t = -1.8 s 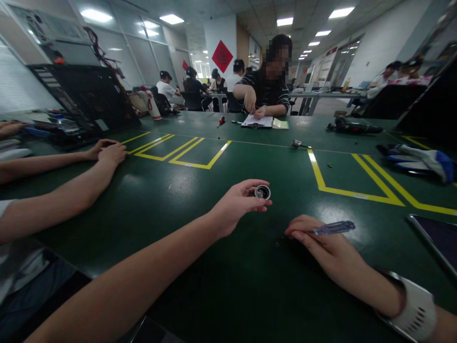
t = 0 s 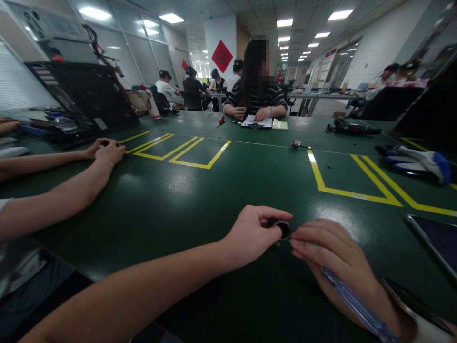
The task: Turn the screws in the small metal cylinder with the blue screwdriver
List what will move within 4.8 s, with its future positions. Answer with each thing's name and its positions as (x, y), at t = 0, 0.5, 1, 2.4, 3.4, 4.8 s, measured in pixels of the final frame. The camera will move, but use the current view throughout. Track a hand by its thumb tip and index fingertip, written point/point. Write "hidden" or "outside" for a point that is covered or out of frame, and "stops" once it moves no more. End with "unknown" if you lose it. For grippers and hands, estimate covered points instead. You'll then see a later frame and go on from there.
small metal cylinder: (281, 229) (281, 228) (280, 228) (277, 220) (281, 231) (271, 213)
blue screwdriver: (338, 284) (337, 287) (336, 282) (342, 283) (338, 287) (314, 246)
left hand: (286, 231)/(294, 217) (286, 231)/(294, 215) (285, 230)/(293, 217) (282, 224)/(281, 211) (284, 230)/(287, 223) (274, 215)/(273, 204)
right hand: (301, 254)/(288, 249) (299, 256)/(287, 252) (299, 254)/(287, 249) (310, 253)/(294, 245) (301, 257)/(285, 248) (288, 247)/(284, 255)

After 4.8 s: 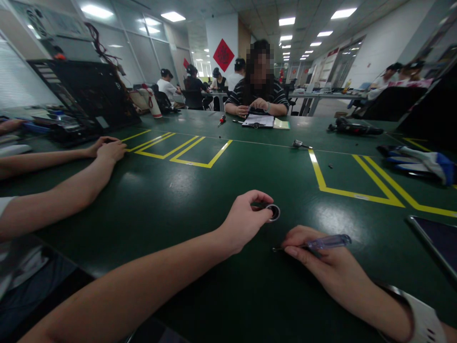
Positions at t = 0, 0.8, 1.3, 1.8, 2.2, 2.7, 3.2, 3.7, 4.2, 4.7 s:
small metal cylinder: (272, 212) (275, 210) (286, 223) (286, 226) (284, 227) (285, 227) (286, 226) (285, 224) (284, 222) (282, 219)
blue screwdriver: (316, 245) (336, 253) (345, 275) (336, 287) (331, 292) (326, 294) (327, 293) (342, 279) (343, 257) (336, 258)
left hand: (275, 214)/(274, 203) (278, 217)/(277, 201) (290, 229)/(286, 214) (288, 231)/(288, 219) (285, 229)/(285, 222) (286, 230)/(287, 222) (285, 232)/(288, 223) (285, 231)/(289, 216) (283, 229)/(285, 213) (282, 229)/(283, 215)
right hand: (289, 246)/(285, 254) (299, 248)/(291, 248) (307, 244)/(292, 238) (306, 253)/(286, 242) (308, 256)/(288, 250) (309, 260)/(284, 248) (311, 262)/(280, 250) (305, 249)/(288, 240) (305, 239)/(293, 233) (303, 241)/(291, 232)

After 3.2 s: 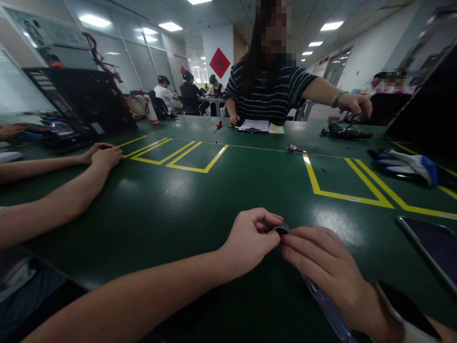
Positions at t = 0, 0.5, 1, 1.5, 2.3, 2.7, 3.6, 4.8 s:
small metal cylinder: (281, 231) (280, 229) (279, 227) (277, 224) (280, 227) (277, 228) (278, 231) (249, 194)
blue screwdriver: (319, 295) (334, 281) (334, 260) (328, 261) (328, 272) (325, 279) (324, 288) (302, 211)
left hand: (280, 236)/(283, 227) (280, 235)/(284, 221) (278, 234)/(280, 217) (277, 234)/(278, 219) (282, 230)/(280, 217) (280, 230)/(279, 223) (280, 231)/(282, 225) (257, 205)/(254, 193)
right hand: (304, 266)/(275, 254) (299, 253)/(282, 245) (299, 243)/(287, 237) (297, 245)/(285, 236) (296, 247)/(283, 238) (295, 256)/(280, 242) (302, 260)/(280, 248) (295, 205)/(295, 212)

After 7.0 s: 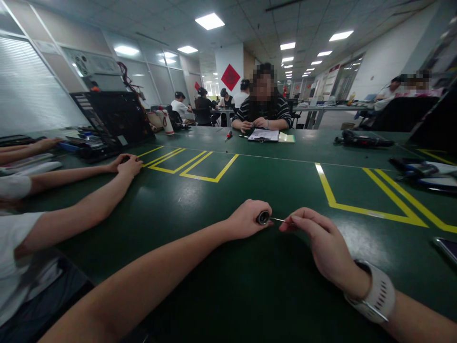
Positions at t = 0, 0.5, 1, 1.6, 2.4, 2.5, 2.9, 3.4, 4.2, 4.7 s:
small metal cylinder: (263, 217) (263, 219) (261, 215) (261, 215) (257, 208) (258, 209) (260, 213) (261, 214) (261, 215) (263, 220)
blue screwdriver: (288, 222) (290, 222) (290, 222) (291, 224) (295, 218) (292, 220) (284, 235) (285, 217) stops
left hand: (273, 225)/(268, 221) (273, 226)/(268, 221) (270, 220)/(266, 217) (264, 216)/(264, 216) (264, 216)/(263, 208) (263, 216)/(263, 210) (264, 220)/(265, 217) (263, 220)/(266, 217) (263, 220)/(266, 218) (263, 221)/(267, 222)
right hand: (292, 218)/(286, 227) (293, 215)/(290, 223) (294, 215)/(291, 220) (296, 216)/(293, 224) (305, 213)/(302, 219) (300, 215)/(295, 221) (278, 235)/(270, 238) (291, 211)/(285, 219) (293, 209)/(288, 215) (291, 212)/(287, 221)

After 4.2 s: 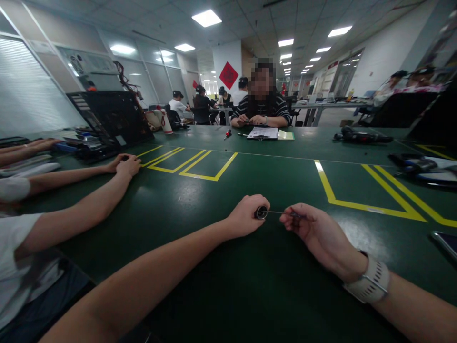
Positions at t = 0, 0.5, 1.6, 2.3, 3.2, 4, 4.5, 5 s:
small metal cylinder: (261, 212) (263, 217) hidden (254, 204) (259, 214) stops
blue screwdriver: (288, 214) (286, 216) (283, 217) (280, 214) (279, 219) (283, 215) stops
left hand: (263, 218)/(266, 215) (263, 218)/(267, 219) (257, 207)/(260, 213) (263, 212)/(262, 206) (261, 216)/(263, 215) stops
right hand: (292, 206)/(288, 212) (291, 209)/(286, 217) (289, 211)/(286, 218) (291, 212)/(285, 220) (284, 217)/(279, 226) (290, 208)/(286, 215) (288, 211)/(284, 220) (291, 208)/(288, 216)

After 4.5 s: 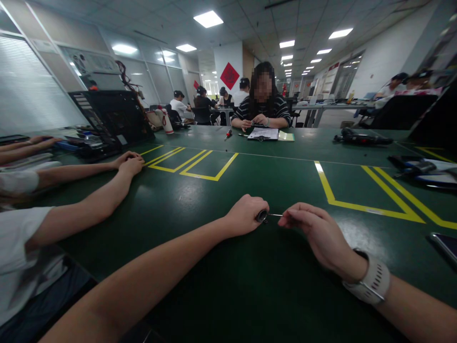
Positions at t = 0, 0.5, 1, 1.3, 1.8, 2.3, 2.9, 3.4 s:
small metal cylinder: (261, 215) (260, 213) (262, 215) (262, 214) (257, 208) (260, 208) (243, 208) (279, 183)
blue screwdriver: (282, 216) (284, 215) (286, 215) (288, 217) (288, 218) (295, 203) (250, 200) (284, 176)
left hand: (263, 218)/(264, 217) (263, 216)/(264, 215) (263, 217)/(265, 216) (263, 216)/(264, 215) (263, 215)/(264, 211) (269, 219)/(268, 208) (238, 182)/(241, 182) (241, 183)/(242, 183)
right hand: (288, 210)/(284, 219) (292, 207)/(289, 215) (293, 207)/(290, 215) (295, 209)/(294, 217) (292, 211)/(292, 219) (300, 203)/(297, 205) (248, 226)/(247, 219) (283, 187)/(281, 189)

